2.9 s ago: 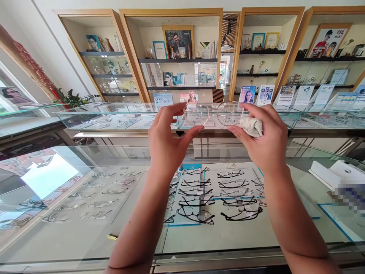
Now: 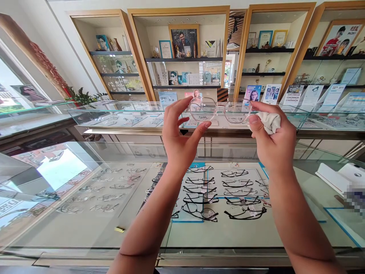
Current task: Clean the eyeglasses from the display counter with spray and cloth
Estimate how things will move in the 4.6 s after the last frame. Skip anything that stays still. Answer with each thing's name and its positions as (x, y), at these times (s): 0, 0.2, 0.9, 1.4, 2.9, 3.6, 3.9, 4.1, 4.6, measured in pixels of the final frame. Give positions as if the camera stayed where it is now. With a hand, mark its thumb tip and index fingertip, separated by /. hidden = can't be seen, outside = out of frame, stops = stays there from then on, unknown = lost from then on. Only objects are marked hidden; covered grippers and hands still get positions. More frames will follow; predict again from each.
clear pink-framed eyeglasses: (221, 111) (225, 112) (222, 110) (224, 110) (226, 112) (225, 112) (223, 125) (215, 142) (212, 153)
white cleaning cloth: (268, 123) (272, 120) (276, 120) (274, 121) (274, 120) (274, 120) (265, 130) (250, 149) (246, 158)
left hand: (209, 124)/(193, 99) (214, 126)/(197, 101) (211, 126)/(190, 99) (212, 125)/(192, 103) (215, 125)/(194, 100) (215, 125)/(194, 102) (212, 136)/(197, 118) (207, 152)/(193, 138) (206, 161)/(191, 150)
right hand: (250, 117)/(248, 105) (256, 112)/(253, 104) (261, 111)/(253, 106) (259, 110)/(256, 103) (258, 111)/(254, 105) (258, 112)/(252, 108) (250, 123)/(246, 124) (239, 144)/(237, 137) (235, 154)/(230, 149)

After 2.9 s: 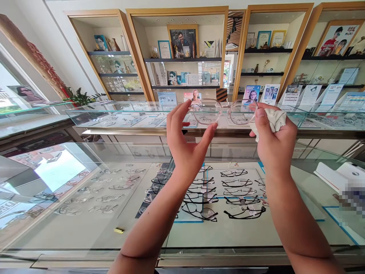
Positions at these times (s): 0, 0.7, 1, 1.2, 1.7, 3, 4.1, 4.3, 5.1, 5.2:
clear pink-framed eyeglasses: (225, 112) (224, 113) (222, 126) (214, 143) (212, 153) (213, 154) (219, 174) (219, 174) (217, 159) (217, 162)
white cleaning cloth: (273, 120) (273, 120) (264, 130) (249, 149) (245, 158) (242, 158) (230, 169) (230, 169) (232, 161) (229, 163)
left hand: (215, 126)/(193, 101) (214, 126)/(193, 102) (211, 136)/(196, 119) (206, 152)/(192, 138) (205, 162)/(191, 150) (207, 161)/(192, 150) (214, 173)/(214, 153) (214, 172)/(214, 154) (211, 160)/(206, 162) (219, 166)/(213, 169)
right hand: (257, 111)/(252, 106) (257, 112)/(251, 109) (249, 123)/(245, 124) (239, 144)/(237, 137) (234, 154)/(229, 149) (233, 153)/(230, 154) (219, 171)/(223, 175) (219, 172)/(224, 175) (219, 164)/(223, 168) (216, 165)/(220, 167)

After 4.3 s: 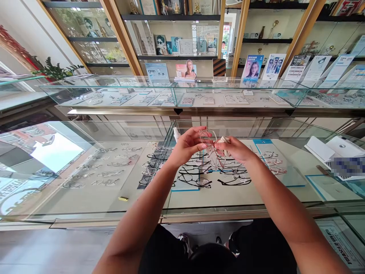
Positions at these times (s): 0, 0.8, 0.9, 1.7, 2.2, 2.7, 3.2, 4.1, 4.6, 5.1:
clear pink-framed eyeglasses: (212, 148) (211, 134) (210, 137) (203, 132) (240, 124) hidden hidden (260, 148) stops
thin metal-framed eyeglasses: (269, 156) (269, 156) (269, 156) (269, 156) (269, 156) (269, 156) (250, 148) (214, 134) (198, 133) (203, 135)
white cleaning cloth: (223, 143) (227, 136) (223, 138) (219, 144) (295, 134) (294, 132) (290, 133) (291, 135) (226, 132) (224, 133)
left hand: (207, 147)/(207, 129) (204, 135)/(200, 137) (212, 141)/(207, 145) (201, 137)/(200, 139) (230, 126)/(230, 125) unknown
right hand: (212, 146)/(217, 150) (212, 139)/(217, 143) (210, 140)/(213, 143) (202, 147)/(198, 137) (292, 114)/(286, 127) (296, 121)/(288, 130) (295, 118)/(286, 130) (291, 123)/(287, 131) (222, 129)/(228, 132) (211, 136)/(212, 138)

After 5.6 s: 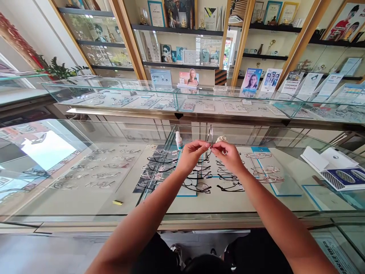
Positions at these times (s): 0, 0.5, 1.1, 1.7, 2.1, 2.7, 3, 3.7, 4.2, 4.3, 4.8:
thin metal-framed eyeglasses: (210, 140) (209, 138) (211, 139) (217, 141) (218, 141) (209, 139) (189, 131) (210, 142) (216, 138) (220, 137) (222, 135)
left hand: (211, 145)/(209, 147) (209, 144)/(206, 146) (210, 144)/(208, 147) (215, 148)/(212, 150) (215, 148)/(212, 150) (210, 144)/(207, 146) (195, 134)/(193, 137) (212, 148)/(210, 149) (193, 138)/(194, 134) (186, 139)/(185, 132) (188, 144)/(185, 137)
right hand: (210, 148)/(212, 151) (219, 143)/(219, 146) (222, 142)/(227, 134) (218, 147)/(223, 132) (218, 146)/(222, 130) (222, 146)/(219, 136) (217, 146)/(218, 145) (206, 154)/(204, 147) (211, 149)/(207, 141) (213, 147)/(209, 140) (214, 146)/(210, 139)

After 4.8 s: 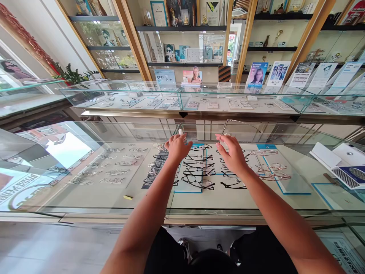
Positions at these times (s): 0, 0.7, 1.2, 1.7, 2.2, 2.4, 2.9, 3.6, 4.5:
thin metal-framed eyeglasses: (225, 132) (239, 124) (218, 136) (210, 141) (220, 134) (220, 134) (223, 133) (223, 133) (243, 123)
small white spray bottle: (181, 135) (194, 128) (195, 141) (197, 141) (199, 142) (193, 138) (183, 133) (182, 138) (183, 139)
left hand: (192, 142)/(189, 135) (197, 133)/(195, 121) (185, 124)/(197, 143) unknown
right hand: (217, 144)/(213, 136) (230, 132)/(226, 127) (216, 145)/(209, 144) (211, 152)/(202, 150) (219, 141)/(211, 138) (219, 140)/(211, 137) (222, 138)/(214, 135) (221, 139)/(213, 135) (241, 123)/(234, 120)

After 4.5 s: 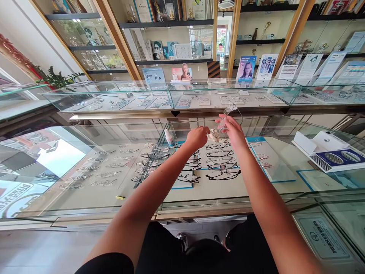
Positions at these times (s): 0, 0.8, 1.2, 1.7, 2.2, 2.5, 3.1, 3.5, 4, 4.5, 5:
thin metal-framed eyeglasses: (226, 118) (228, 116) (220, 121) (198, 138) (196, 143) (195, 143) (193, 143) (192, 143) (192, 143) (191, 144) (189, 143)
white cleaning cloth: (214, 135) (208, 127) (189, 129) (180, 137) (181, 138) (182, 140) (181, 141) (185, 139) stops
left hand: (204, 137)/(209, 135) (200, 119)/(204, 117) (181, 120)/(181, 117) (181, 131)/(180, 130) (186, 135)/(184, 131) (188, 134)/(185, 137) (190, 135)/(193, 149) (192, 142)/(191, 146) (188, 139)/(191, 147) (194, 142)/(191, 145) (187, 135)/(191, 141)
right hand: (224, 119)/(218, 116) (223, 118)/(218, 116) (217, 123)/(212, 121) (198, 142)/(190, 143) (196, 144)/(192, 153) (194, 146)/(191, 156) (193, 148)/(191, 158) (193, 148)/(193, 159) (194, 147)/(193, 158) (191, 151)/(190, 158) (193, 148)/(193, 159)

